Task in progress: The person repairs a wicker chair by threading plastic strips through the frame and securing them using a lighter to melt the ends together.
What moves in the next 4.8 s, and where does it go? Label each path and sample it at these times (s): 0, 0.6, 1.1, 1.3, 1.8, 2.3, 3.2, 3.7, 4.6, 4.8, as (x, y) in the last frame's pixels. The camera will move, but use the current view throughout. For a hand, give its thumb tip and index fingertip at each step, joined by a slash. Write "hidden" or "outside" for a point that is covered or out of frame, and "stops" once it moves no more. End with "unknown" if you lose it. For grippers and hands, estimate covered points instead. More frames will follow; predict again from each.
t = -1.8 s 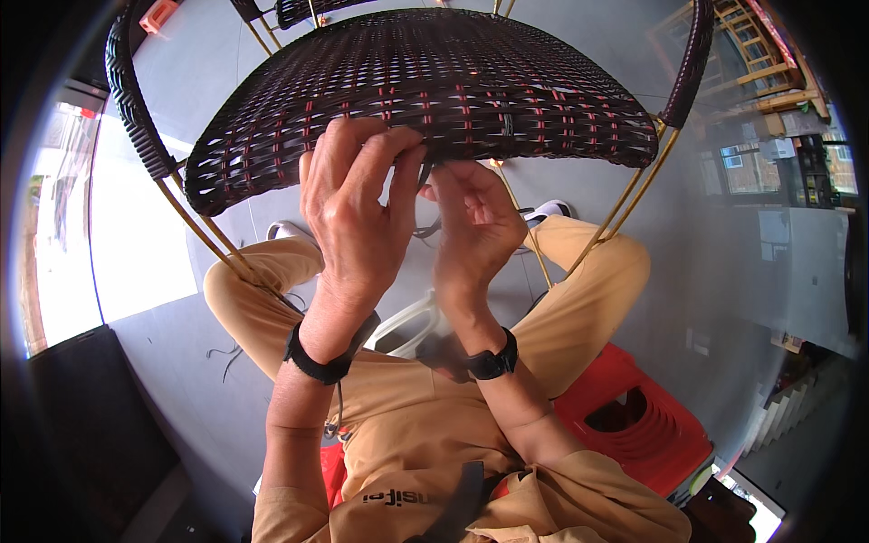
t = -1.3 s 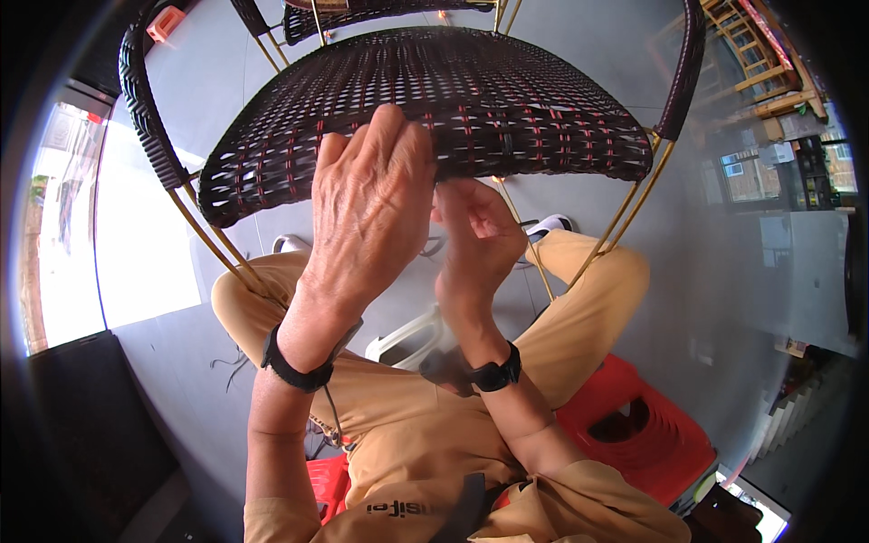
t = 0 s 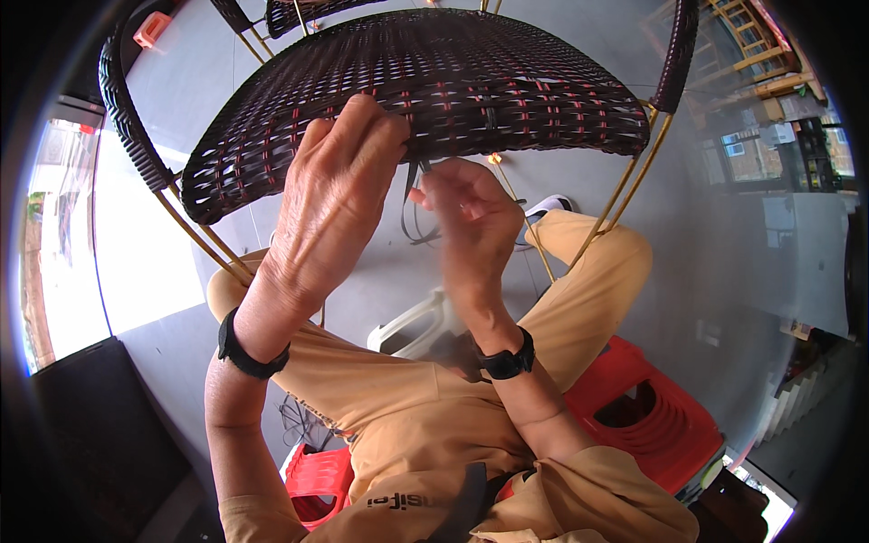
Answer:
dark plastic weaving strip: (410, 183) (409, 178) (410, 155) (408, 156) (409, 231) (409, 230) (412, 180) stops
right hand: (426, 178)/(431, 168) (422, 172)/(427, 165) (424, 172)/(428, 165) (424, 170)/(427, 164) (429, 168)/(431, 162) (427, 167)/(426, 164) (433, 175)/(428, 172) (436, 173)/(430, 168) (439, 181)/(430, 182) (437, 191)/(430, 190)

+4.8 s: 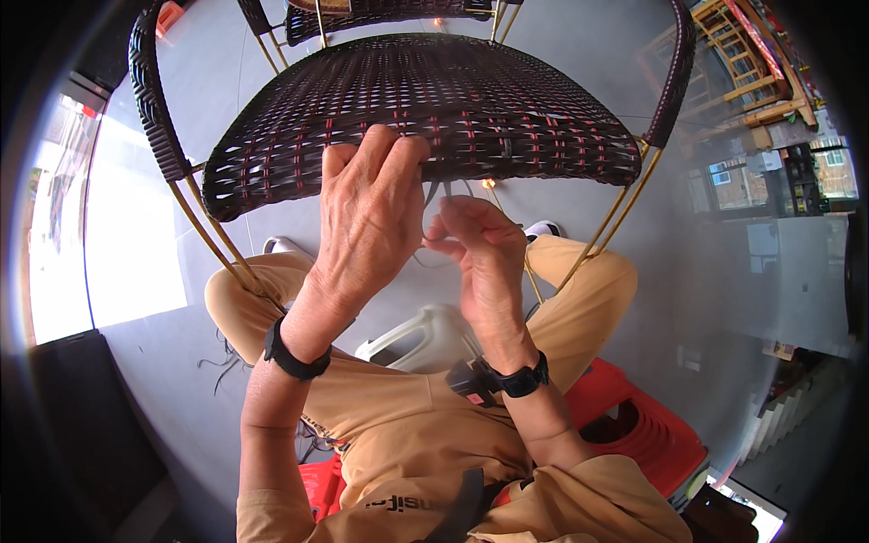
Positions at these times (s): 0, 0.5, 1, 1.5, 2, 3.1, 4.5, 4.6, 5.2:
dark plastic weaving strip: (433, 193) (432, 193) (442, 214) (435, 203) (445, 62) (394, 34) (407, 86) (393, 67) (416, 107)
left hand: (404, 180)/(423, 153) (405, 167)/(423, 160) (404, 170)/(422, 160) (390, 140)/(395, 107) (395, 142)/(399, 107) (417, 51)/(433, 99) (425, 108)/(429, 114) (413, 84)/(426, 86) (408, 33)/(427, 36)
right hand: (450, 207)/(443, 206) (443, 195)/(444, 192) (462, 161)/(472, 135) (452, 147)/(454, 138) (428, 74)/(434, 66) (528, 96)/(533, 110) (441, 209)/(443, 199) (438, 242)/(427, 238) (437, 274)/(432, 276)

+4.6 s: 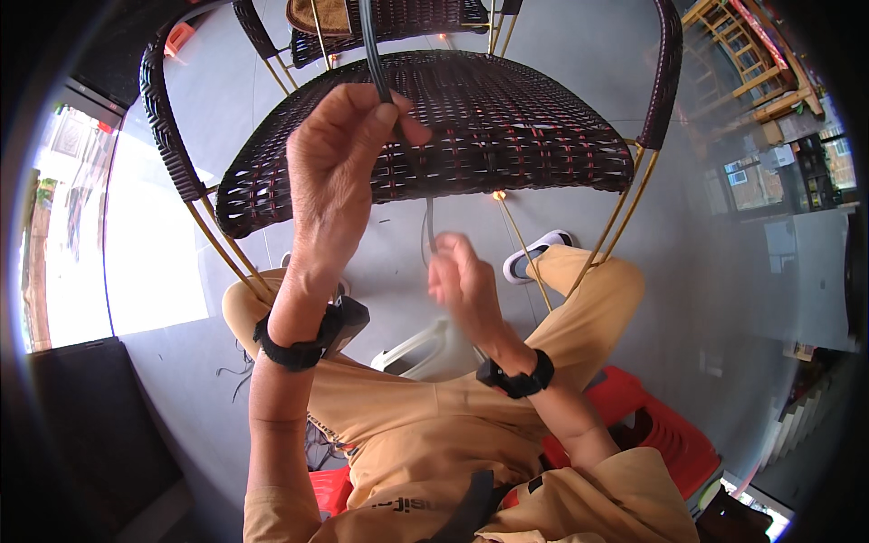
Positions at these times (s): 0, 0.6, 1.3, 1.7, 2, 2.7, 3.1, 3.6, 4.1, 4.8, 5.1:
dark plastic weaving strip: (383, 90) (408, 126) (427, 203) (418, 211) (416, 222) (422, 210) (421, 216) (421, 212) (426, 215) (414, 210) (361, 179)
left hand: (394, 108)/(407, 108) (380, 63)/(399, 63) (437, 233)/(441, 236) (412, 251)/(419, 248) (417, 278)/(426, 271) (435, 257)/(444, 257) (443, 264)/(449, 255) (441, 260)/(438, 256) (450, 269)/(460, 258) (386, 228)/(388, 231) (363, 208)/(363, 216)
right hand: (439, 254)/(429, 250) (442, 285)/(437, 287) (498, 283)/(489, 267) (472, 243)/(458, 217) (460, 264)/(444, 230) (448, 251)/(431, 231) (461, 255)/(455, 244) (506, 250)/(499, 226) (489, 261)/(491, 244) (599, 325)/(601, 316) (702, 472)/(700, 466)

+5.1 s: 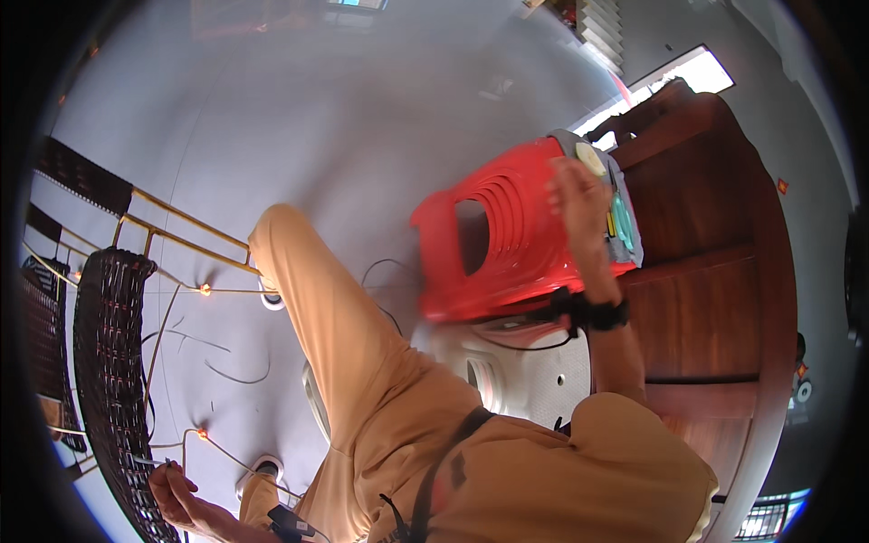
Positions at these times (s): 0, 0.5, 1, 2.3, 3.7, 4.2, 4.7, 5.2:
dark plastic weaving strip: (147, 462) (157, 464) (165, 443) (156, 442) (187, 430) (147, 448) (181, 431) (151, 447)
black lighter: hidden (601, 213) (569, 183) (210, 387) (266, 287) (615, 204) hidden hidden
left hand: (165, 468)/(173, 466) (172, 474)/(183, 472) (183, 453)/(186, 450) (188, 436)/(191, 437) (187, 440)/(188, 439) (170, 443)/(177, 450) (180, 447)/(181, 443) (179, 448)/(182, 443)
right hand: (560, 167)/(552, 167) (595, 220)/(607, 215) (562, 162)/(557, 159) (207, 388)/(228, 390) (268, 298)/(276, 289) (603, 198)/(610, 201) (552, 152)/(561, 155) (179, 425)/(161, 422)

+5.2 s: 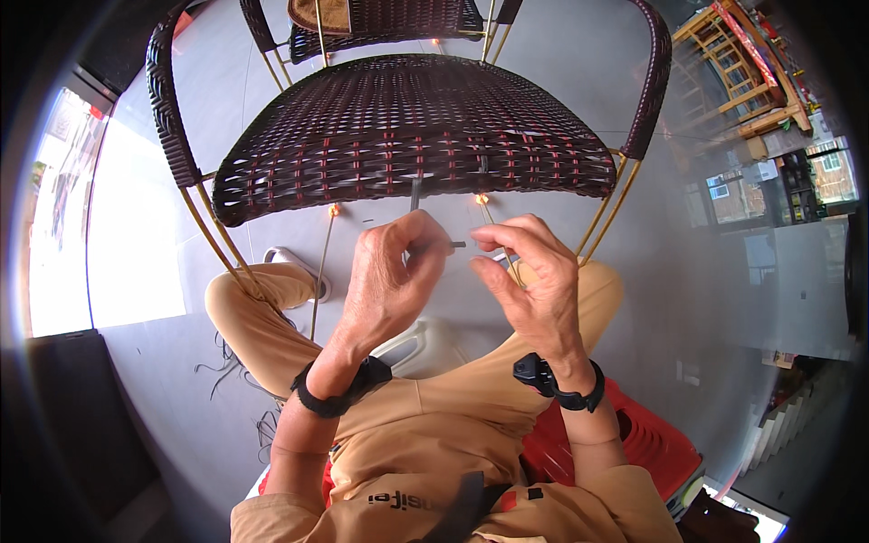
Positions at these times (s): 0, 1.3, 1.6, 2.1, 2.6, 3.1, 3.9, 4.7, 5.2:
dark plastic weaving strip: (415, 198) (422, 192) (423, 196) (425, 202) (433, 216) (413, 217) (407, 221) (407, 219) (400, 209)
left hand: (434, 246)/(438, 249) (447, 236)/(444, 247) (446, 231)/(450, 239) (433, 229)/(430, 222) (408, 218)/(404, 190) (393, 175)/(405, 157) (400, 157)/(402, 149) (395, 162)/(401, 151) (398, 168)/(401, 162)
right hand: (486, 260)/(487, 237) (459, 235)/(461, 226) (520, 200)/(504, 193) (447, 226)/(445, 211) (452, 235)/(448, 235) (439, 193)/(440, 204) (431, 189)/(432, 203) (429, 186)/(430, 202) (427, 181)/(427, 188)

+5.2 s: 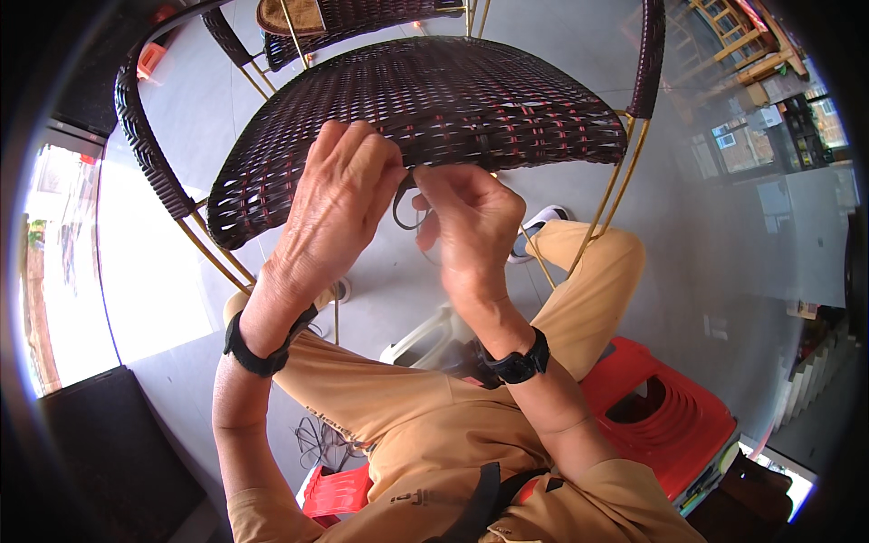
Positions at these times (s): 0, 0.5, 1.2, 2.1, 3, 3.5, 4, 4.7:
left hand: (388, 165)/(389, 159) (387, 146)/(394, 134) (385, 145)/(393, 136) (390, 140)/(389, 128) (397, 149)/(385, 138) (368, 139)/(368, 127) (347, 137)/(348, 131) (346, 140)/(349, 134)
right hand: (421, 174)/(423, 180) (418, 182)/(430, 175) (420, 178)/(435, 167) (425, 189)/(432, 166) (424, 178)/(422, 168) (426, 183)/(431, 162) (429, 193)/(436, 179) (424, 187)/(439, 173)

